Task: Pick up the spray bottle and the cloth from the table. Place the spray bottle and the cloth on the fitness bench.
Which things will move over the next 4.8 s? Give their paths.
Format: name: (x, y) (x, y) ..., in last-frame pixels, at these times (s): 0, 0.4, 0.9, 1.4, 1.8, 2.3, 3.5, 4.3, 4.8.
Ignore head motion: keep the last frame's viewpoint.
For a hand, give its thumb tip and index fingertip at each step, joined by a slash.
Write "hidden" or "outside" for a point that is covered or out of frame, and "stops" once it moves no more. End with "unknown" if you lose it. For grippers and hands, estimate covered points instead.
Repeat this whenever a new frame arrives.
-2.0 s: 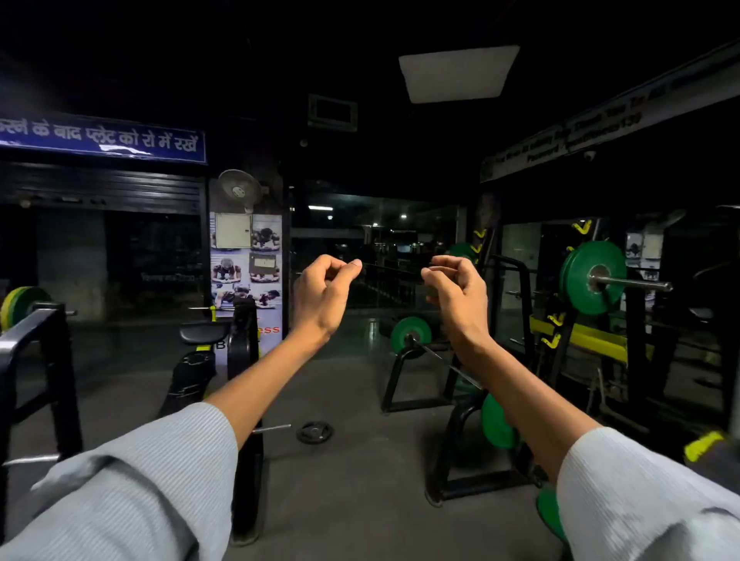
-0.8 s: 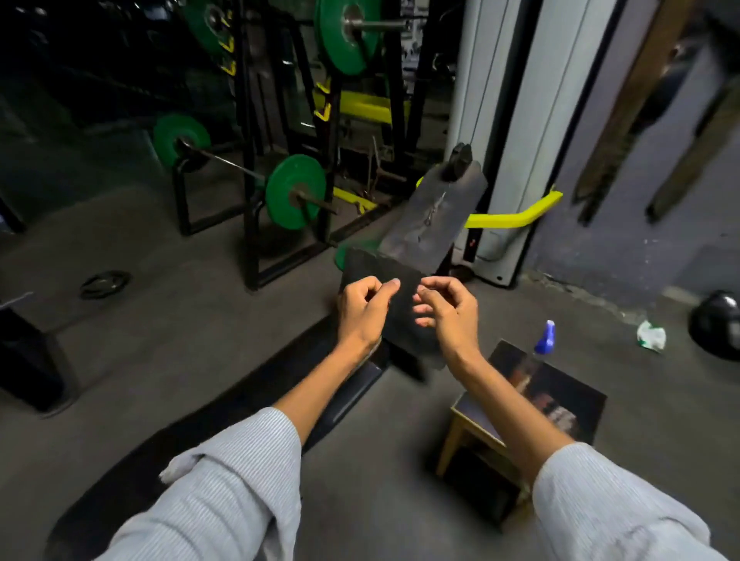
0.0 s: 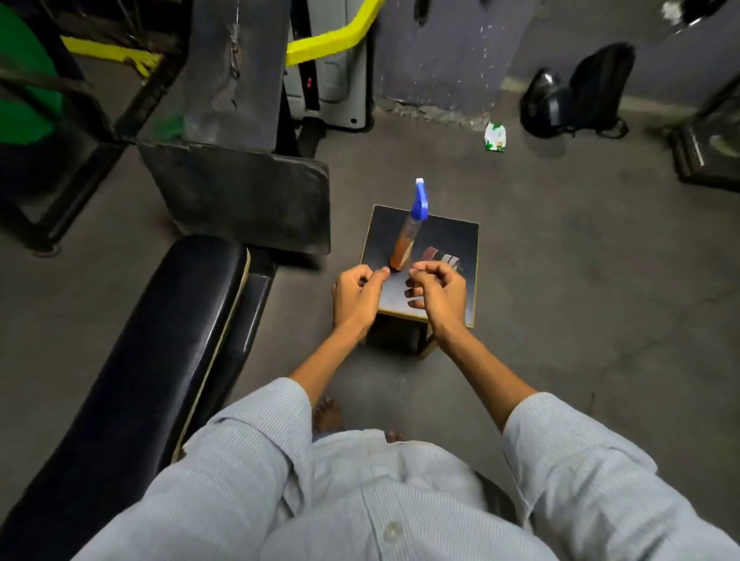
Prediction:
clear spray bottle with blue nozzle: (409, 230) (409, 230) (409, 230) (413, 225) (410, 222) (350, 246) (57, 447) (16, 448) (39, 474)
folded striped cloth: (441, 261) (441, 261) (441, 261) (438, 265) (435, 265) (389, 264) (173, 384) (141, 397) (136, 384)
left hand: (385, 268)/(378, 291) (412, 261)/(401, 273) (422, 258)/(402, 249) (422, 234)/(409, 233) (413, 225)/(409, 235) (359, 250)/(355, 261) (94, 432)/(90, 445) (34, 437)/(38, 442) (71, 474)/(64, 475)
right hand: (414, 275)/(413, 272) (445, 273)/(445, 270) (448, 260)/(448, 263) (437, 269)/(459, 277) (433, 272)/(447, 274) (393, 267)/(392, 259) (152, 378)/(158, 367) (131, 392)/(138, 379) (6, 487)/outside

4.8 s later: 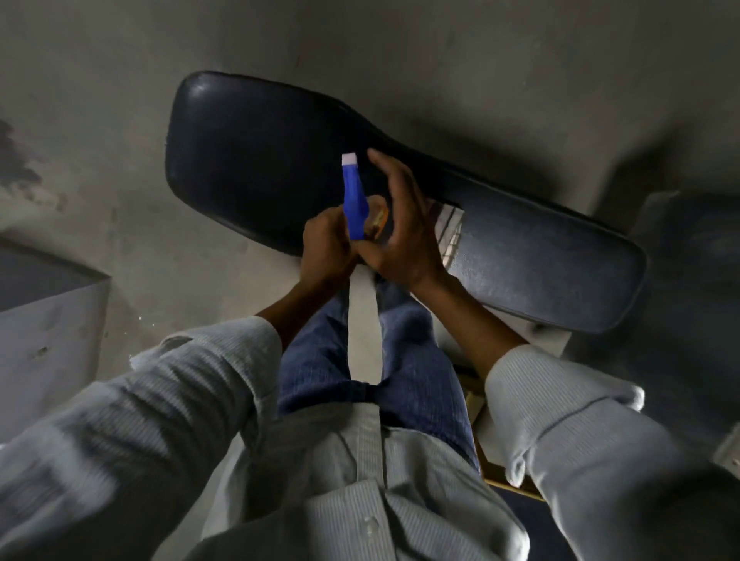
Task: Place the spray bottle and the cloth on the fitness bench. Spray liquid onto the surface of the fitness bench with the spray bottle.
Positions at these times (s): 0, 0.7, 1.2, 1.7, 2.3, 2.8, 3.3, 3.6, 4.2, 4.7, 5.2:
clear spray bottle with blue nozzle: (363, 215) (268, 210) (289, 222) (295, 223) (315, 223) (360, 235) (383, 269) (356, 269) (323, 262) (289, 237) (245, 270)
left hand: (357, 239)/(358, 232) (284, 196)/(242, 171) (290, 199)/(239, 170) (291, 205)/(256, 177) (311, 207)/(286, 174) (325, 209)/(300, 174) (338, 212)/(313, 177) (303, 223)/(261, 199) (292, 225)/(243, 209) (331, 258)/(292, 198) (251, 239)/(246, 248)
right hand: (354, 229)/(377, 168) (238, 166)/(252, 172) (254, 176)/(256, 172) (268, 177)/(270, 172) (303, 179)/(311, 192) (351, 186)/(359, 202) (370, 222)/(377, 234) (333, 226)/(343, 238) (292, 224)/(305, 231) (245, 206)/(276, 196) (278, 230)/(288, 203)

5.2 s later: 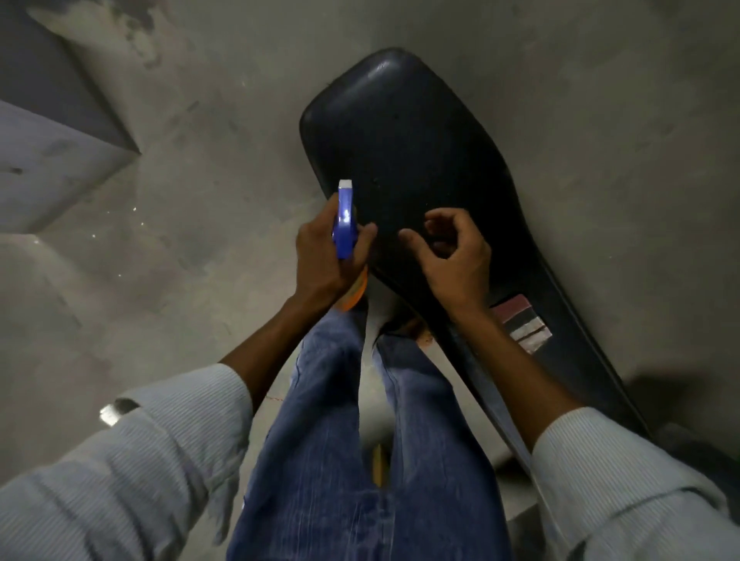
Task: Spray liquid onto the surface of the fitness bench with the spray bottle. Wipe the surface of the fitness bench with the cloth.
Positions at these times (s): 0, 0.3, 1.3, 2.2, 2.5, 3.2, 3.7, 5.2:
clear spray bottle with blue nozzle: (348, 249) (350, 269) (348, 305) (368, 324) (378, 316) (449, 317) (593, 397) (612, 450)
left hand: (371, 223)/(357, 227) (368, 239)/(363, 246) (374, 291)/(359, 301) (413, 325)/(392, 330) (441, 318)/(419, 316) (528, 350)/(518, 341) (564, 419)/(566, 402) (500, 338)/(509, 330)
right hand: (405, 234)/(429, 215) (402, 242)/(432, 213) (418, 258)/(449, 235) (447, 302)/(478, 290) (464, 314)/(488, 303) (427, 358)/(441, 351) (558, 417)/(576, 425) (523, 367)/(527, 375)

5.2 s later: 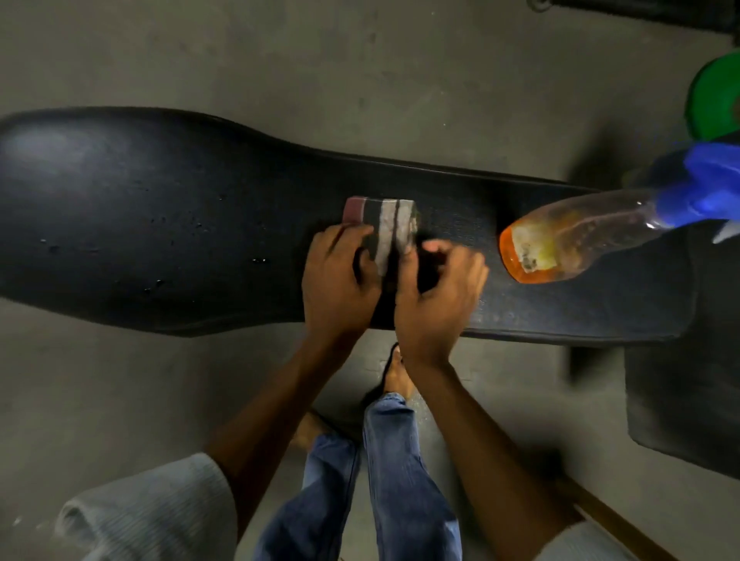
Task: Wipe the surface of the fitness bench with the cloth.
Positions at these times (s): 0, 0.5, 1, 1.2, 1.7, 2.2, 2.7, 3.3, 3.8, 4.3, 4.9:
folded striped cloth: (380, 234) (359, 223) (298, 193) (291, 198) (251, 177) (170, 162) (108, 162) (22, 167) outside outside outside
left hand: (367, 253)/(368, 237) (327, 234)/(325, 226) (260, 200)/(248, 185) (227, 218)/(191, 187) (199, 229)/(148, 195) (144, 216)/(93, 186) (103, 220)/(41, 198) (66, 231)/outside (15, 239)/outside outside outside
right hand: (414, 253)/(428, 255) (370, 220)/(393, 188) (306, 184)/(328, 141) (272, 194)/(288, 150) (230, 173)/(242, 131) (143, 163)/(136, 116) (78, 168)/(63, 124) outside outside (23, 168)/(1, 144) (57, 192)/(34, 161)

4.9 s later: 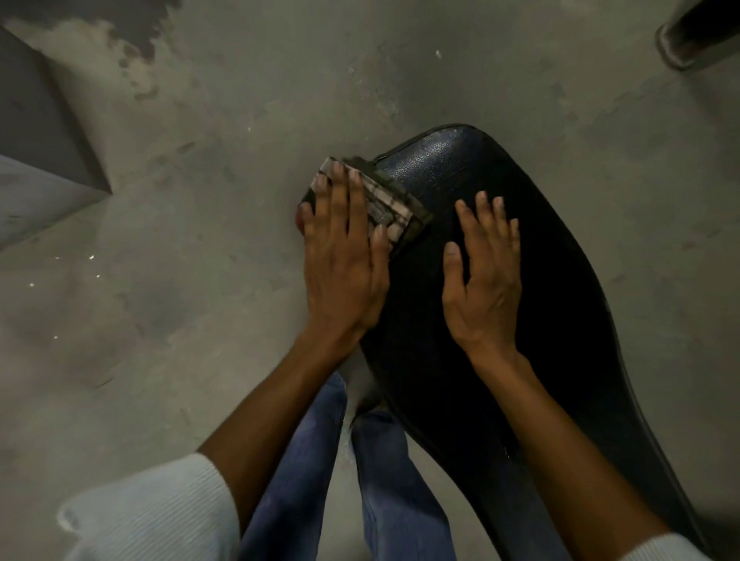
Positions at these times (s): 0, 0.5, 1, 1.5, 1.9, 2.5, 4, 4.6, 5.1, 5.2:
folded striped cloth: (364, 211) (372, 232) (392, 267) (426, 313) (451, 319) (508, 368) (587, 508) (575, 529) (552, 523) (558, 506)
left hand: (372, 225)/(343, 178) (387, 252)/(363, 203) (410, 300)/(403, 248) (440, 364)/(449, 309) (462, 364)/(474, 308) (517, 427)/(543, 375) (583, 437)/(614, 394) (589, 459)/(621, 417) (590, 463)/(607, 420) (583, 460)/(604, 420)
right hand: (457, 240)/(470, 199) (502, 300)/(528, 263) (508, 341)/(540, 310) (542, 405)/(579, 382) (562, 446)/(600, 425) (597, 507)/(629, 491) (603, 467)/(636, 445) (598, 496)/(640, 482) (582, 498)/(622, 492) (594, 478)/(627, 467)

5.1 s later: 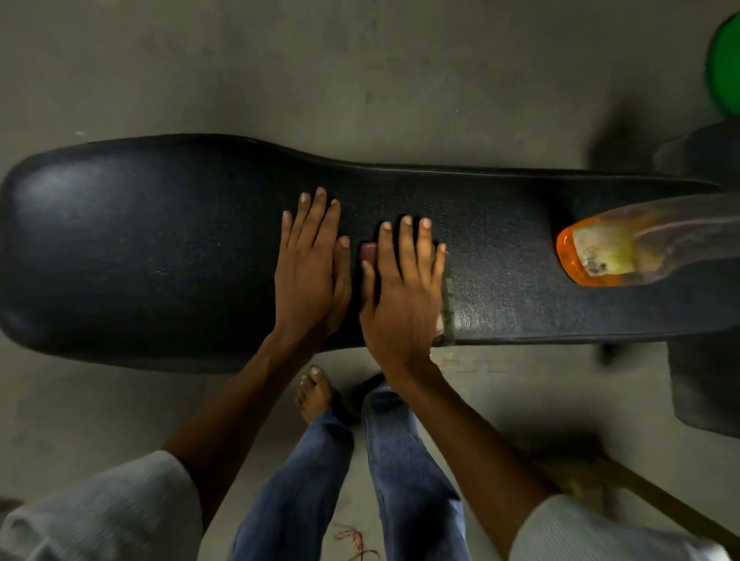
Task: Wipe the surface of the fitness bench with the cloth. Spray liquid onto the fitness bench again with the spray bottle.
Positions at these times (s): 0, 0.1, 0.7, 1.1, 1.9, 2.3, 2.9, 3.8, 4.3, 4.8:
clear spray bottle with blue nozzle: (671, 235) (671, 235) (671, 235) (626, 208) (515, 327) (460, 348) (501, 352) (567, 346) (573, 375) (591, 343)
folded striped cloth: (407, 289) (396, 276) (379, 250) stops
left hand: (341, 236)/(329, 199) (331, 240)/(323, 203) (478, 256)/(489, 236) (609, 253)/(614, 193) (516, 324)/(517, 286) (456, 291)/(443, 240) (506, 299)/(497, 248) (591, 304)/(589, 245) (616, 306)/(627, 245) (618, 307)/(625, 245)
right hand: (372, 257)/(394, 222) (358, 239)/(377, 205) (557, 258)/(561, 248) (660, 294)/(668, 295) (625, 269)/(603, 302) (511, 261)/(501, 292) (595, 258)/(557, 297) (729, 263)/(680, 281) (729, 300)/(691, 316) outside/(733, 296)

